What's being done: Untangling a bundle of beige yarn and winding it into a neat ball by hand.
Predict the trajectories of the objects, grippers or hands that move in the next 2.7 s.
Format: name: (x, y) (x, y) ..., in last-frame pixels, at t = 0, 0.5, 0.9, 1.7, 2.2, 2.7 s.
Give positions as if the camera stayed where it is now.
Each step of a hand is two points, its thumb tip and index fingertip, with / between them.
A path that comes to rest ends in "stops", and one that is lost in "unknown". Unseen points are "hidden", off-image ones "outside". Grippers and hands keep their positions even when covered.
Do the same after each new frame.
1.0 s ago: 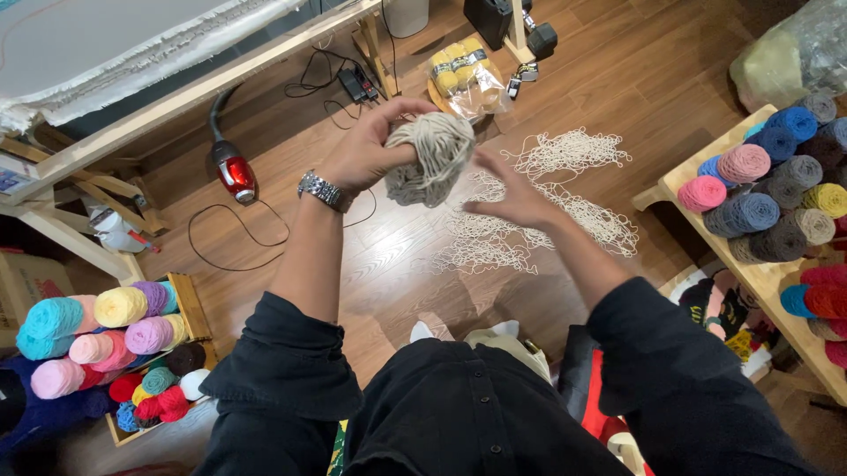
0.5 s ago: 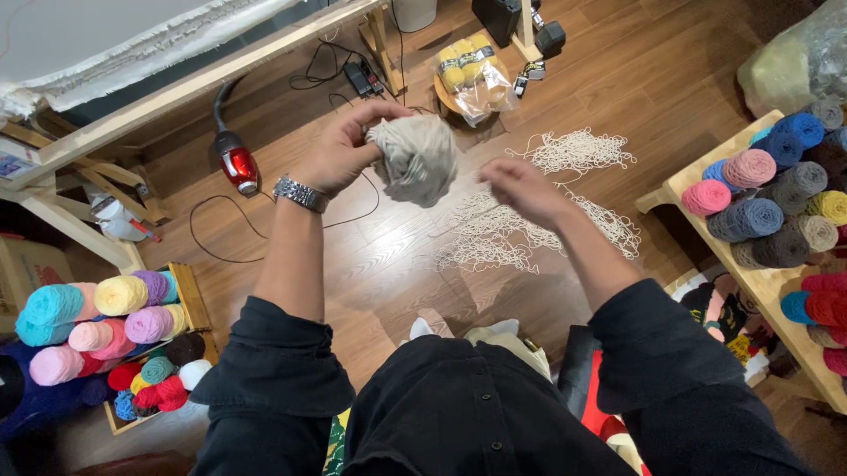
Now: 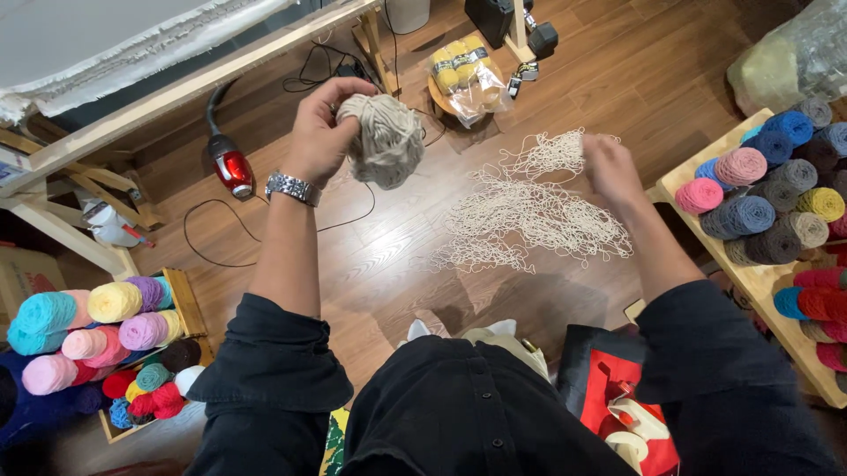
beige yarn bundle: (384, 139) (352, 114) (422, 121) (381, 108) (451, 133) (380, 132)
left hand: (352, 125)/(372, 95) (325, 97)/(341, 72) (406, 97)/(420, 79) (357, 92)/(376, 66) (425, 108)/(445, 80) (360, 106)/(387, 85)
right hand: (584, 137)/(581, 155) (612, 215)/(632, 212) (448, 201)/(455, 143) (570, 165)/(584, 160) (448, 174)/(443, 161) (591, 146)/(586, 151)

